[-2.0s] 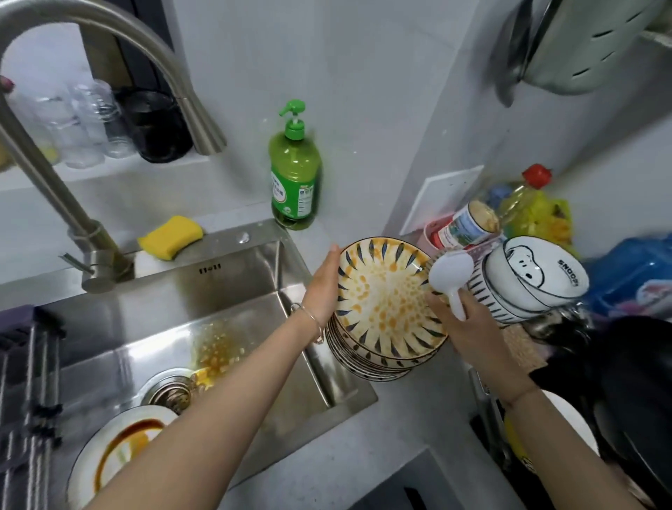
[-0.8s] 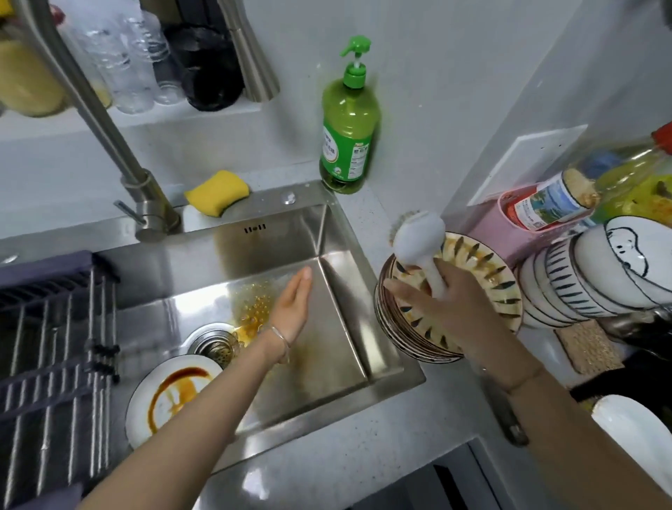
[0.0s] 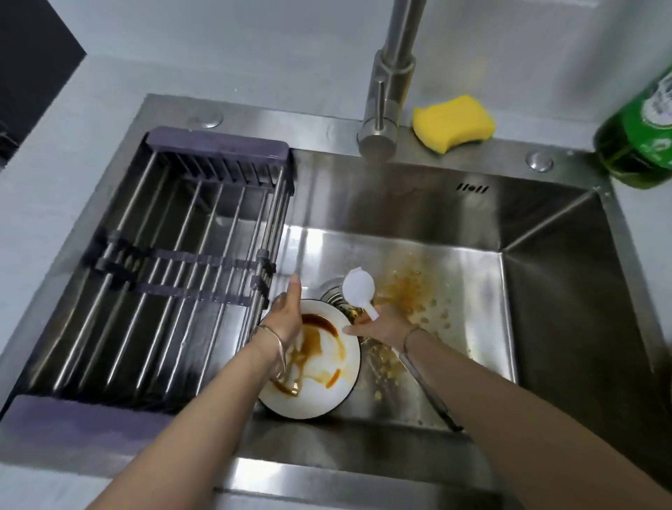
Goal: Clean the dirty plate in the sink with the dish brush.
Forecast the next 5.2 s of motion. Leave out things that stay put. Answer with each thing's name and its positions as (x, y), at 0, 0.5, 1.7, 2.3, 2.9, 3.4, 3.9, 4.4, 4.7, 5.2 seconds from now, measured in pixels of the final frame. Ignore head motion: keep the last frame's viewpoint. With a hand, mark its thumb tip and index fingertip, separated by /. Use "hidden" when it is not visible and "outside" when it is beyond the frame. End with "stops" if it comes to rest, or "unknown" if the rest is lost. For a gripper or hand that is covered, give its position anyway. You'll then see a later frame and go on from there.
white dish brush with gray handle: (359, 289) (392, 276) (535, 273) (459, 334) (468, 285) (478, 316) (424, 326) (432, 272) (421, 268) (419, 271)
white plate with thin dark rim: (312, 359) (345, 341) (412, 304) (445, 295) (448, 301) (447, 307) (473, 326) (492, 337) (490, 321) (486, 312)
left hand: (294, 273)/(287, 289) (322, 286)/(294, 277) (381, 241)/(371, 236) (344, 252)/(357, 247) (352, 255)/(371, 254) (349, 259)/(367, 258) (366, 267)/(400, 284) (374, 278)/(414, 294) (374, 264)/(413, 287) (366, 266)/(407, 284)
right hand: (342, 329)/(355, 323) (377, 312)/(386, 319) (546, 303)/(540, 324) (482, 339)/(529, 379) (481, 294)/(507, 329) (492, 322)/(526, 359) (456, 328)/(468, 353) (451, 292)/(462, 318) (435, 288)/(441, 320) (427, 290)/(437, 327)

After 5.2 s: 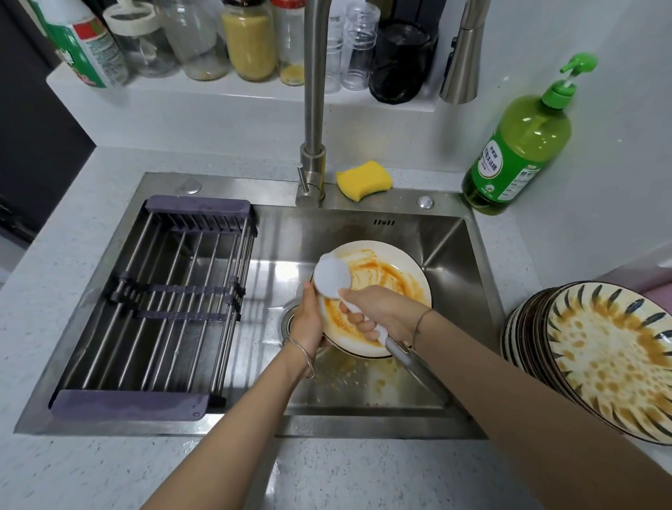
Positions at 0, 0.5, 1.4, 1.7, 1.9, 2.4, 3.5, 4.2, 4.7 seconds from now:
white dish brush with gray handle: (333, 278) (326, 293) (342, 338) (344, 336) (385, 299) (348, 321) (354, 254) (321, 285) (341, 330)
white plate with thin dark rim: (373, 299) (365, 301) (348, 299) (347, 297) (351, 316) (351, 310) (372, 295) (365, 283) (349, 296)
left hand: (304, 279)/(336, 290) (301, 272)/(333, 290) (285, 275)/(306, 271) (291, 275)/(303, 271) (297, 282)/(319, 283) (297, 281)/(317, 284) (307, 270)/(336, 282) (297, 259)/(332, 275) (289, 265)/(313, 272)
right hand: (340, 290)/(345, 311) (335, 302)/(342, 327) (354, 341)/(375, 360) (361, 341)/(380, 360) (397, 301)/(415, 317) (362, 320)/(382, 338) (352, 265)/(351, 289) (328, 296)/(342, 319) (360, 332)/(377, 349)

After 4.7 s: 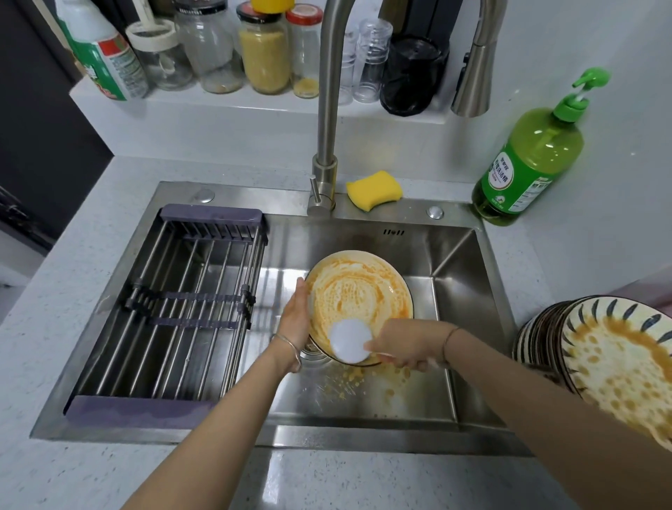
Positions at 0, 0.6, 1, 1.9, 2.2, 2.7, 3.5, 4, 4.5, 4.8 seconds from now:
white dish brush with gray handle: (351, 341) (351, 282) (350, 327) (435, 253) (428, 268) (437, 278) (370, 282) (376, 270) (358, 273) (392, 254)
white plate with thin dark rim: (359, 307) (379, 319) (356, 305) (354, 302) (359, 302) (363, 293) (353, 311) (350, 309) (351, 306) (348, 300)
left hand: (300, 276)/(324, 282) (317, 289)/(345, 302) (297, 277)/(324, 285) (293, 287)/(326, 295) (296, 282)/(328, 297) (368, 332)/(381, 288) (358, 318)/(349, 280) (356, 316)/(349, 279) (358, 310)/(352, 276) (356, 305)/(346, 267)
right hand: (370, 344)/(387, 361) (376, 295)/(374, 288) (370, 331)/(380, 344) (409, 276)/(414, 295) (400, 285)/(399, 302) (393, 285)/(392, 301) (383, 291)/(383, 312) (385, 280)/(386, 304) (372, 279)/(373, 303) (399, 266)/(391, 289)

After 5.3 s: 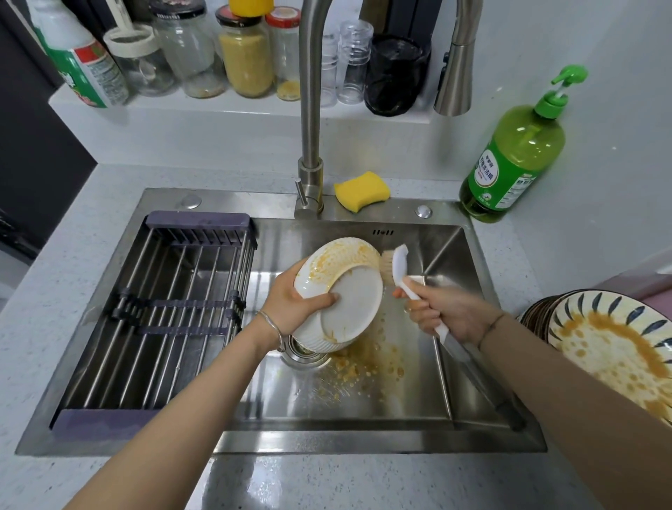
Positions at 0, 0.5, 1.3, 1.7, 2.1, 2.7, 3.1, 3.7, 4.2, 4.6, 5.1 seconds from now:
white dish brush with gray handle: (398, 267) (432, 265) (400, 221) (332, 271) (332, 265) (393, 241) (394, 257) (397, 279) (358, 305) (356, 320) (412, 283)
white plate with thin dark rim: (337, 295) (348, 286) (344, 284) (347, 277) (348, 275) (332, 284) (330, 291) (331, 277) (333, 274) (337, 269) (341, 279)
left hand: (342, 300)/(329, 264) (335, 285)/(327, 266) (340, 288)/(336, 263) (348, 291)/(337, 262) (351, 291)/(340, 261) (327, 287)/(321, 258) (323, 286)/(314, 262) (314, 271)/(307, 260) (318, 269)/(319, 271) (320, 264)/(326, 266) (320, 276)/(328, 276)
right hand: (402, 279)/(395, 297) (400, 275)/(397, 282) (386, 261)/(390, 248) (347, 280)/(347, 301) (346, 275)/(344, 298) (398, 256)/(385, 276) (402, 273)/(390, 293) (400, 296)/(389, 315) (367, 321)/(360, 344) (364, 334)/(361, 357) (413, 300)/(400, 321)

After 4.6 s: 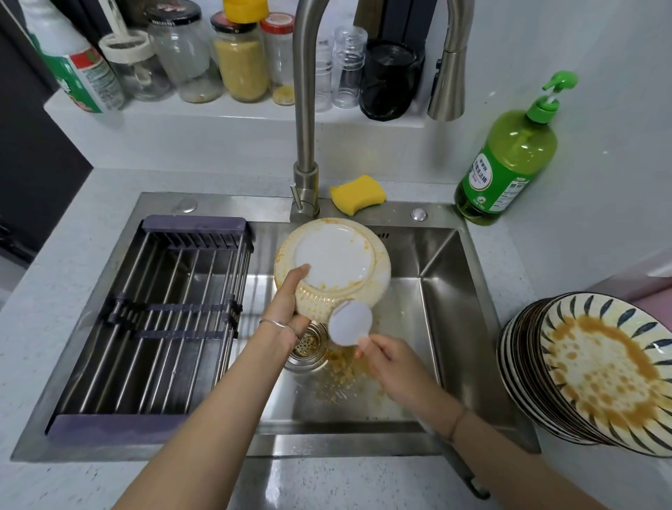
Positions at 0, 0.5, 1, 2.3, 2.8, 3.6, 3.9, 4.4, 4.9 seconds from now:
white dish brush with gray handle: (351, 324) (407, 286) (367, 306) (349, 304) (361, 281) (475, 283) (536, 286) outside outside
white plate with thin dark rim: (333, 272) (336, 283) (355, 302) (355, 321) (357, 324) (376, 316) (412, 307) (596, 333) (630, 347)
left hand: (315, 268)/(322, 270) (316, 280)/(323, 280) (327, 277)/(338, 286) (323, 291)/(337, 297) (322, 293)/(337, 296) (325, 270)/(356, 283) (347, 239)/(395, 282) (544, 258)/(568, 281) (603, 267)/(611, 274)
right hand: (359, 337)/(356, 361) (408, 304)/(395, 324) (380, 311)/(387, 342) (362, 315)/(366, 342) (373, 295)/(373, 317) (435, 296)/(444, 327) (515, 281)/(476, 312) outside outside

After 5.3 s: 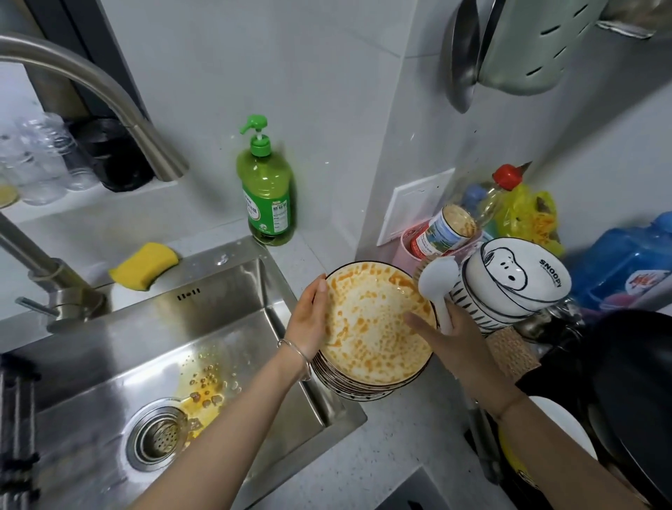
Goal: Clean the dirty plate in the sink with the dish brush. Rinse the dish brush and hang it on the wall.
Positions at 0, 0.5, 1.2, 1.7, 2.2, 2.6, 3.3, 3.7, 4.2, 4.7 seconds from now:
white dish brush with gray handle: (439, 281) (290, 231) (254, 245) (165, 342) (138, 349) (129, 354) (135, 364) (145, 382) (142, 387) (169, 390)
curved steel faucet spout: (50, 56) (50, 56) outside outside outside stops
steel faucet lever handle: (36, 306) (36, 306) (36, 306) (36, 306) (36, 306) (29, 311) (34, 321) stops
left hand: (324, 283)/(334, 278) (205, 224)/(190, 231) (198, 190)/(185, 186) (89, 328)/(104, 304) (2, 316)/(70, 343) (45, 295)/(59, 308) (54, 305)/(64, 312) (113, 343)/(152, 355) (166, 365)/(158, 365) (173, 375)/(176, 370)
right hand: (404, 314)/(418, 316) (272, 270)/(277, 265) (234, 280)/(233, 288) (181, 357)/(170, 378) (154, 360)/(138, 381) (146, 367)/(130, 389) (153, 377)/(136, 396) (163, 393)/(144, 418) (157, 404)/(146, 425) (176, 400)/(163, 424)

